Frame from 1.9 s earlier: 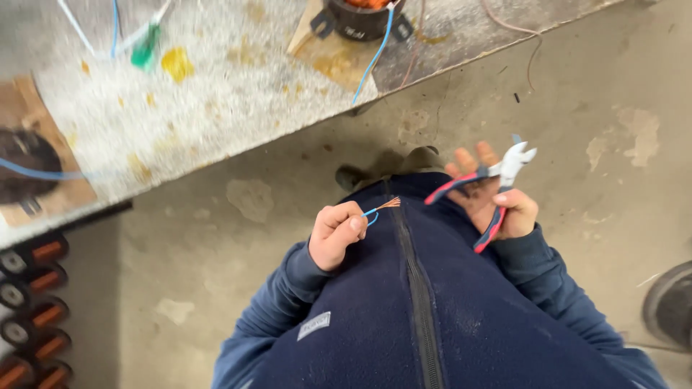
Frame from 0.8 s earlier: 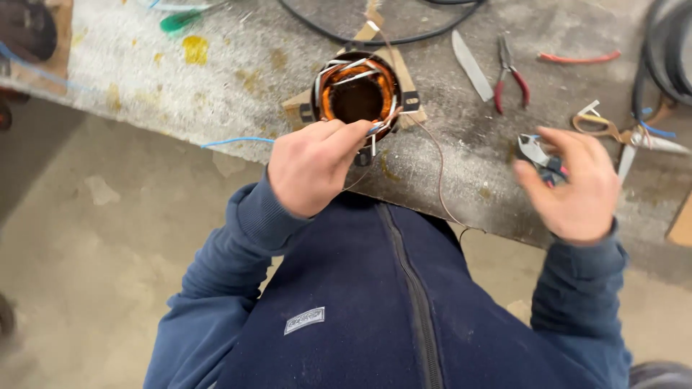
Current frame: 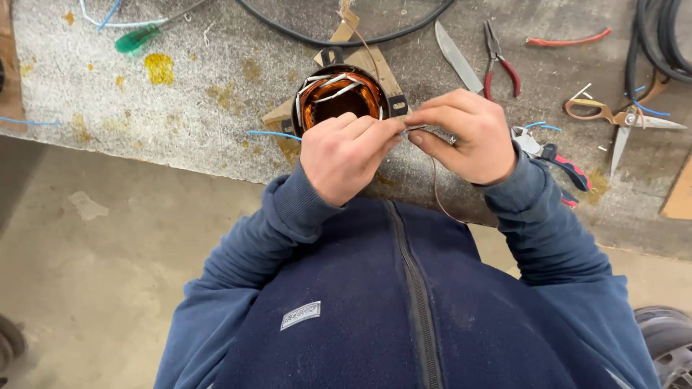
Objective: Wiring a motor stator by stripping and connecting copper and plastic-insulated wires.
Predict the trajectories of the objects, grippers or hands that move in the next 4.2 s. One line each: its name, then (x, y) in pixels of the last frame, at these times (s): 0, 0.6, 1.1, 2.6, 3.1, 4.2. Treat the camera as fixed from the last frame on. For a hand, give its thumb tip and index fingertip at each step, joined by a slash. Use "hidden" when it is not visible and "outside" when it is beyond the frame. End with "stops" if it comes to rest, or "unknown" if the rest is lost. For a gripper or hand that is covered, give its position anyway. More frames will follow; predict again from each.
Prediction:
blue insulated wire with stripped end: (287, 135) (290, 135) (291, 137) (302, 128) (295, 134) (308, 125)
right hand: (412, 138)/(412, 117) (413, 140)/(415, 127) (410, 139)/(413, 133) (407, 154)/(419, 125) (412, 152)/(404, 155) (418, 159)/(427, 139)

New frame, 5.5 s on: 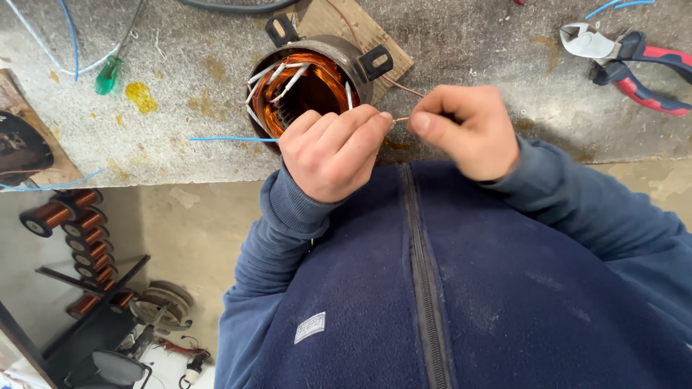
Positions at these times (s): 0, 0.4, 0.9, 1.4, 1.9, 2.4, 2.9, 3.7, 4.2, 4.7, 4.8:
diagonal cutters with red and dark blue handles: (622, 58) (622, 58) (622, 58) (622, 58) (622, 58) (622, 58) (622, 58) (604, 71) (498, 92) (421, 102) (419, 102)
blue insulated wire with stripped end: (263, 139) (261, 141) (260, 142) (257, 143) (257, 140) (254, 143) (258, 139) (273, 140) (276, 148) hidden hidden
left hand: (376, 124)/(384, 115) (375, 123)/(383, 116) (376, 124)/(381, 117) (372, 123)/(376, 117) (372, 126)/(376, 118) (370, 121)/(372, 117) (375, 123)/(378, 116) (386, 118)/(400, 105) (384, 114)/(383, 104) (374, 124)/(369, 111) (375, 127)/(370, 114)
right hand: (416, 120)/(419, 120) (417, 129)/(422, 107) (408, 122)/(417, 113) (417, 111)/(418, 98) (404, 125)/(413, 118) (411, 116)/(411, 96) (411, 118)/(406, 128) (577, 114)/(631, 64) (463, 135)/(465, 114) (431, 104)/(420, 62) (427, 101)/(419, 58)

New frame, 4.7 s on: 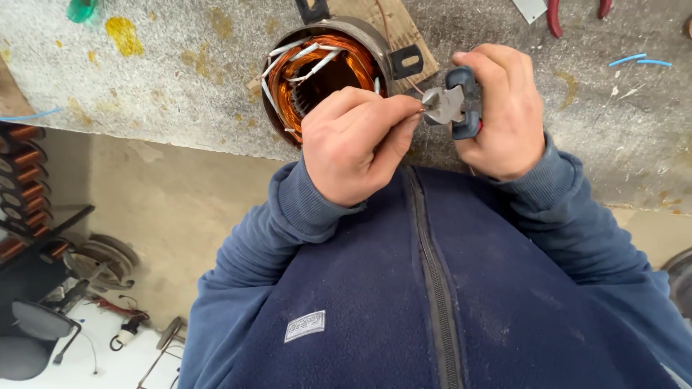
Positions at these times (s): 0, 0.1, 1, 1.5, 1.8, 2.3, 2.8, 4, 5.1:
diagonal cutters with red and dark blue handles: (460, 104) (458, 103) (459, 107) (457, 113) (455, 112) (583, 66) (598, 88) stops
blue insulated wire with stripped end: hidden hidden hidden hidden hidden hidden (419, 130) (420, 119) (323, 122)
left hand: (412, 118)/(414, 103) (413, 120)/(413, 106) (413, 125)/(412, 113) (412, 124)/(414, 114) (414, 126)/(416, 114) (422, 126)/(419, 118) (422, 134)/(420, 118) (404, 161)/(381, 137) (312, 155)/(298, 139)
right hand: (459, 107)/(464, 61) (456, 103)/(466, 55) (454, 89)/(470, 79) (455, 104)/(459, 90) (452, 106)/(457, 89) (557, 94)/(588, 73) (514, 104)/(521, 85) (474, 120)/(479, 97) (387, 31)/(391, 27)

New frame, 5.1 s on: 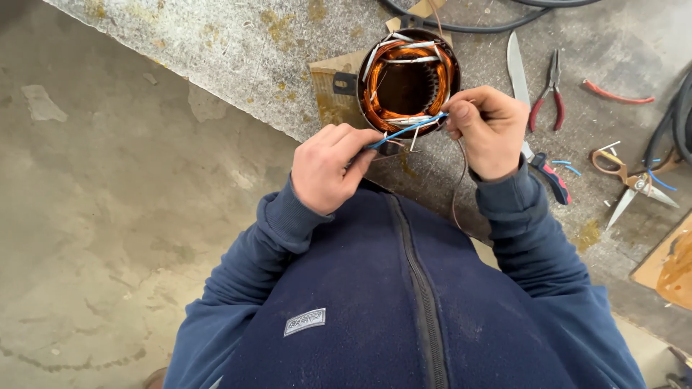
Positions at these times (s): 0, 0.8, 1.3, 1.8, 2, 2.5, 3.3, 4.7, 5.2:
blue insulated wire with stripped end: (395, 134) (360, 185) (364, 187) (362, 180) (363, 177) (366, 175) (415, 136) stops
left hand: (372, 154)/(377, 135) (350, 201)/(352, 188) (389, 156)/(388, 132) (391, 132)/(386, 123) (388, 127)/(383, 115) (388, 136)/(383, 123) (392, 103)/(398, 88) (356, 87)/(363, 80) (166, 20)/(217, 5)
right hand: (459, 99)/(452, 102) (415, 138)/(429, 122) (427, 129)/(435, 114) (426, 136)/(434, 118) (426, 137)/(433, 119) (424, 137)/(433, 117) (473, 154)/(482, 141) (475, 161)/(477, 154) (496, 154)/(499, 150)

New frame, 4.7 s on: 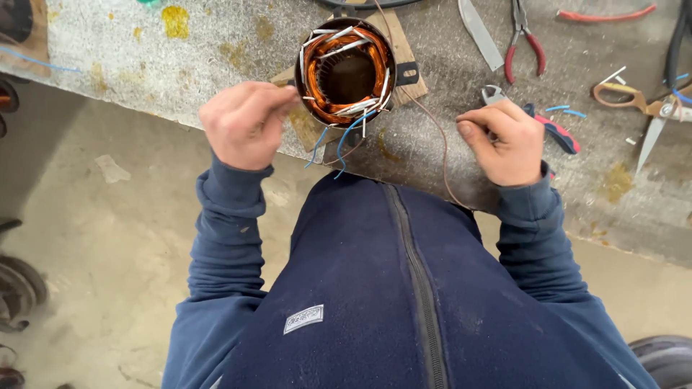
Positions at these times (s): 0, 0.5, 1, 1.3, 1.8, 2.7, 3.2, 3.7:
long brown insulated wire: (435, 121) (435, 121) (435, 121) (364, 142) (385, 188) (282, 212) (287, 182) (206, 166)
left hand: (286, 96)/(285, 91) (107, 93)/(153, 54) (169, 93)/(190, 87) (201, 97)/(202, 98) (177, 103)/(182, 100) (272, 176)/(265, 159) (225, 184)/(204, 181) (226, 206)/(225, 197)
right hand: (462, 126)/(462, 118) (487, 112)/(490, 107) (482, 135)/(482, 128) (389, 152)/(400, 139) (466, 177)/(451, 175) (337, 217)/(338, 207) (414, 191)/(415, 190) (261, 203)/(266, 177)

